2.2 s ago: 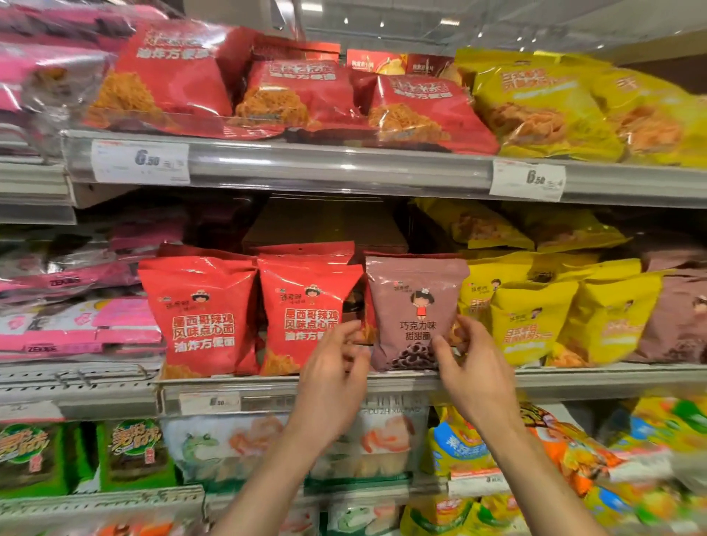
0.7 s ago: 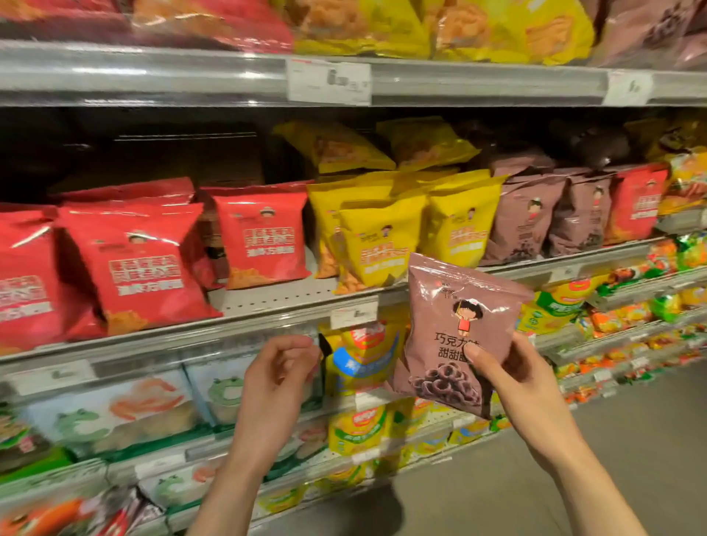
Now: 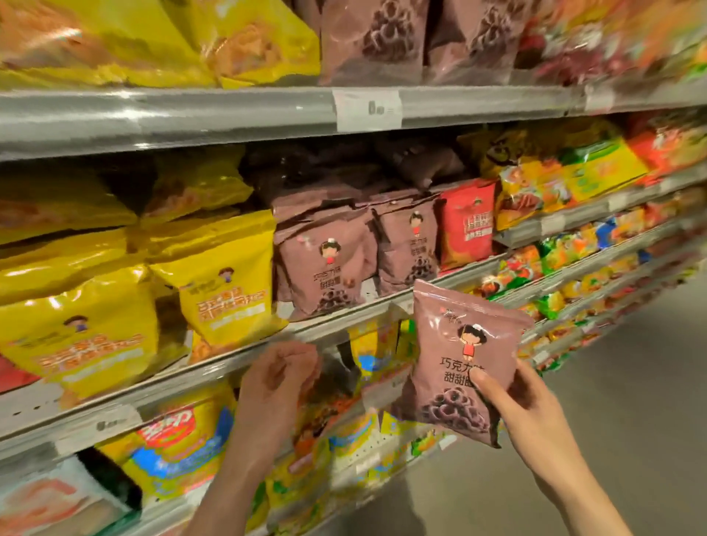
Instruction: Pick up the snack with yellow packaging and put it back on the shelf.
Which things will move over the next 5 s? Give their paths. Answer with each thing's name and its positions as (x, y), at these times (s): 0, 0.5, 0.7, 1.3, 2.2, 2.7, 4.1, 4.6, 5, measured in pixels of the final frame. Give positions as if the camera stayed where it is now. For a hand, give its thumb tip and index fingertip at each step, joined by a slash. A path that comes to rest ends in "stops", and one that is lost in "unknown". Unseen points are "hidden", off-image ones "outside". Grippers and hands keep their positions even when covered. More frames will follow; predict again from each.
mauve chocolate ring snack bag: (464, 362) (545, 269) (554, 249) (560, 226) (527, 212) (463, 224) stops
red noodle snack bag: (466, 223) (466, 223) (466, 223) (471, 221) (471, 217) (442, 234) (379, 383) outside outside
left hand: (309, 358)/(315, 357) (443, 264)/(449, 260) (470, 247)/(475, 243) (485, 226)/(440, 217) (481, 221)/(458, 213) (449, 236)/(426, 228) (390, 386)/(347, 396) outside outside
right hand: (474, 375)/(476, 357) (555, 280)/(555, 271) (565, 258)/(559, 253) (575, 230)/(559, 227) (534, 223)/(534, 208) (476, 225)/(465, 220) (438, 335)/(438, 334) (245, 448)/(242, 456) (95, 420)/(89, 426)

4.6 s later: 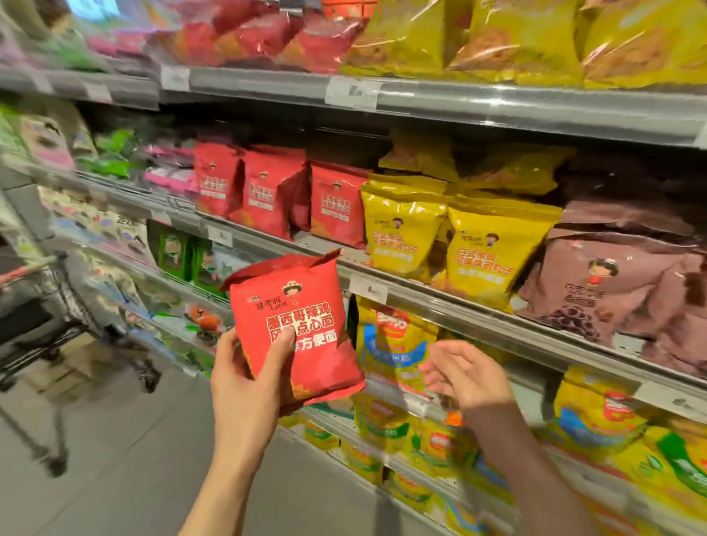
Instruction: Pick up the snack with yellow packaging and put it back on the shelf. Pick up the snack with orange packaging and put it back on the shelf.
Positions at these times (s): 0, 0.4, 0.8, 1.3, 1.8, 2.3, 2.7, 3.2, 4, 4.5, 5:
red noodle snack bag: (296, 329) (278, 265) (307, 224) (337, 210) (330, 212) stops
orange potato snack bag: (471, 392) (471, 392) (471, 392) (471, 392) (471, 392) (471, 392) (471, 392) (471, 392) (471, 392) (473, 399) (474, 407)
left hand: (288, 334)/(273, 326) (273, 264)/(259, 257) (300, 220)/(292, 215) (330, 207)/(325, 196) (324, 206)/(321, 193) (319, 213)/(313, 196) (285, 232)/(284, 222) (323, 311)/(324, 308) (410, 370)/(412, 366) (466, 383)/(450, 383) (460, 395)/(449, 379)
right hand: (432, 353)/(427, 356) (375, 279)/(373, 280) (374, 257)/(369, 258) (411, 247)/(432, 246) (385, 231)/(417, 238) (385, 241)/(425, 241) (399, 295)/(402, 296) (455, 388)/(449, 387) (526, 401)/(516, 402) (501, 406)/(509, 402) (502, 399)/(507, 408)

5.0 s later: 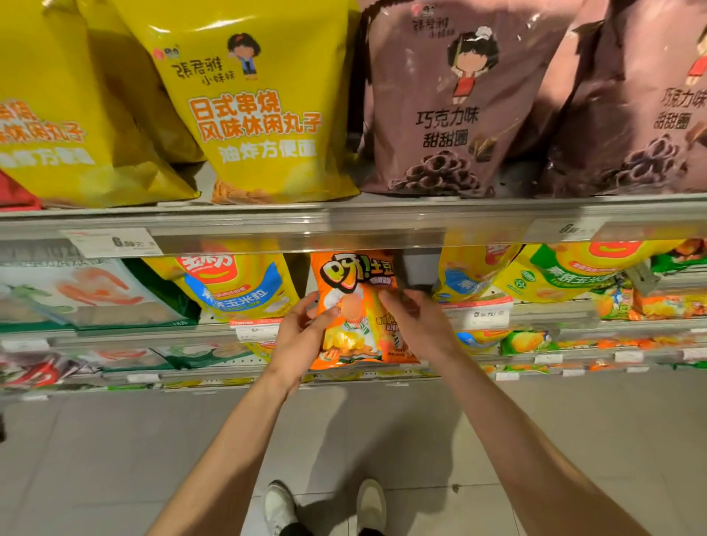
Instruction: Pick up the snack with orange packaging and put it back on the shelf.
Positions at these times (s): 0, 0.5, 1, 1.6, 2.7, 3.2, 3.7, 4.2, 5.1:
orange potato snack bag: (359, 309) (356, 346) (443, 393) outside outside outside outside outside outside
left hand: (337, 310)/(321, 292) (326, 353)/(320, 329) (400, 408)/(396, 358) outside outside outside outside outside outside
right hand: (383, 292)/(392, 294) (373, 352)/(383, 345) (471, 425)/(485, 388) outside outside outside outside outside outside

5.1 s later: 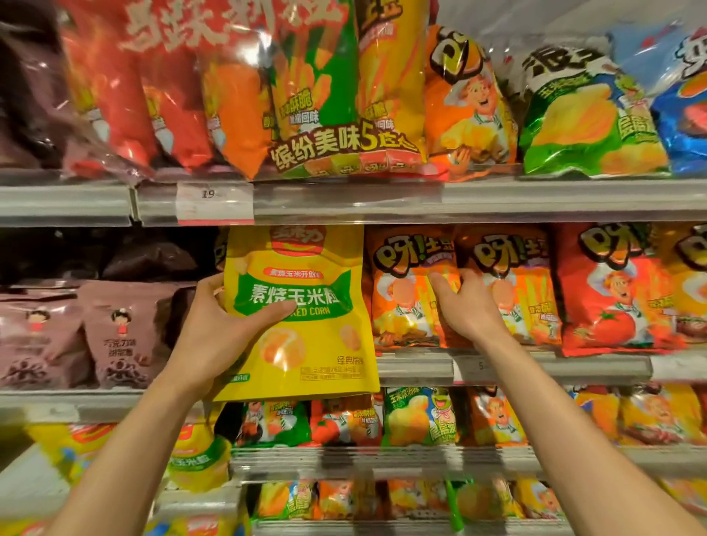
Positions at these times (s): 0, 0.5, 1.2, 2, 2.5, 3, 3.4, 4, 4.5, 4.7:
yellow corn pouch with green band: (296, 309) (321, 328) (272, 413) outside outside outside outside outside outside outside
left hand: (291, 308)/(246, 273) (310, 340)/(251, 299) (231, 458)/(214, 433) outside outside outside outside outside outside outside
right hand: (434, 268)/(458, 269) (428, 309)/(427, 310) (300, 449)/(306, 415) outside outside outside outside outside outside/(14, 423) outside/(25, 421)

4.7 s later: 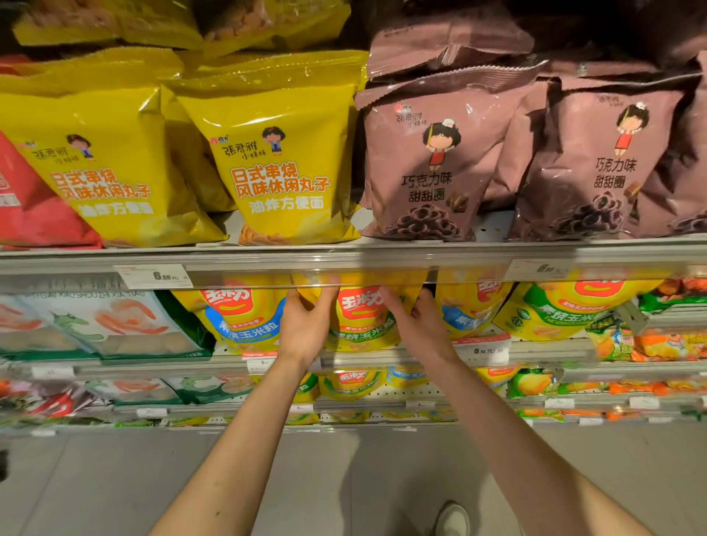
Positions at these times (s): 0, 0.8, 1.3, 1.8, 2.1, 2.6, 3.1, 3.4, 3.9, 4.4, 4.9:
yellow corn pouch with green band: (572, 305) (572, 305) (572, 305) (572, 305) (572, 305) (572, 303) (577, 309) (589, 328) (578, 348) (509, 378) (330, 376)
left hand: (334, 276)/(323, 293) (315, 303)/(301, 291) (377, 334)/(377, 327) (477, 332)/(479, 325) (501, 329)/(501, 323) (535, 319)/(531, 311) (532, 318)/(532, 310) (568, 310)/(536, 298) (589, 332)/(565, 312) (514, 372)/(494, 349) (303, 397)/(278, 365)
right hand: (383, 281)/(397, 282) (405, 318)/(408, 307) (505, 328)/(499, 329) (622, 322)/(618, 323) (634, 306)/(654, 285) (622, 292)/(626, 299) (632, 275)/(629, 292) (648, 287)/(639, 293) (628, 343)/(618, 341) (554, 376)/(549, 368) (358, 376)/(363, 371)

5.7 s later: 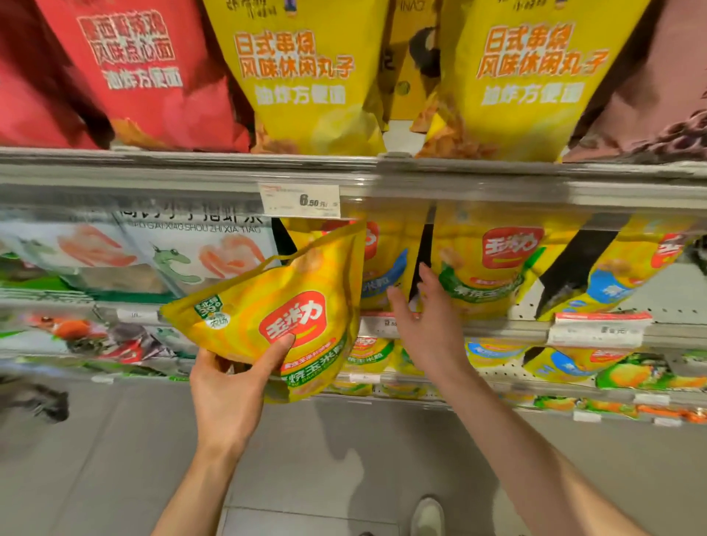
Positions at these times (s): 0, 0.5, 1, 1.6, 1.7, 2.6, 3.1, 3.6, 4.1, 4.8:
yellow corn pouch with green band: (287, 320) (260, 317) (245, 319) (230, 347) (227, 353) (362, 284) (372, 272) (373, 264) (372, 254) (357, 260)
yellow corn pouch with blue band: (378, 260) (373, 255) (375, 264) (371, 297) (373, 311) (520, 328) (518, 322) (506, 319) (494, 331) (474, 322)
left hand: (286, 343)/(255, 320) (261, 338)/(232, 316) (246, 339)/(222, 320) (225, 364)/(204, 345) (224, 371)/(202, 348) (339, 290)/(323, 269) (360, 274)/(320, 240) (365, 242)/(334, 228) (355, 230)/(308, 210) (328, 272)/(305, 260)
right hand: (391, 285)/(421, 259) (355, 273)/(397, 260) (369, 266)/(393, 257) (379, 316)/(390, 289) (384, 334)/(393, 307) (526, 366)/(545, 371) (521, 360)/(539, 366) (513, 352)/(529, 340) (508, 364)/(525, 348) (483, 357)/(495, 322)

